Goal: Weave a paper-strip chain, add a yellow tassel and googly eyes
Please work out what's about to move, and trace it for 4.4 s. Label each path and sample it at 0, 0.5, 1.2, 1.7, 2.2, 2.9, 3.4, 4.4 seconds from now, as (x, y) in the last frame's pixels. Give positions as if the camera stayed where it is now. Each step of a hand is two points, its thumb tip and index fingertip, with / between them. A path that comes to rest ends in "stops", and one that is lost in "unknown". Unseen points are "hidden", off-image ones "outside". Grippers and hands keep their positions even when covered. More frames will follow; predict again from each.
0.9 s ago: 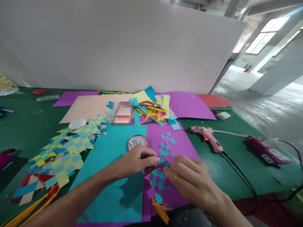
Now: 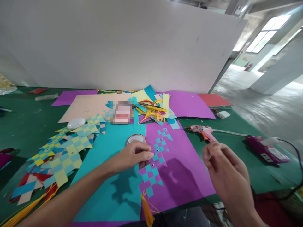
purple and teal woven paper fish chain with yellow tassel: (152, 168) (151, 174) (148, 175) (148, 174) (149, 173) (149, 177) stops
left hand: (154, 155)/(144, 165) (157, 161)/(140, 166) (153, 166)/(140, 166) (154, 164)/(139, 163) (154, 164)/(142, 169) (154, 169)/(140, 168) (154, 166)/(140, 166) (154, 167)/(140, 166)
right hand: (211, 149)/(210, 157) (167, 159)/(160, 152) (164, 161)/(162, 164) (177, 157)/(176, 163) (204, 144)/(202, 144) (171, 152)/(171, 158) unknown

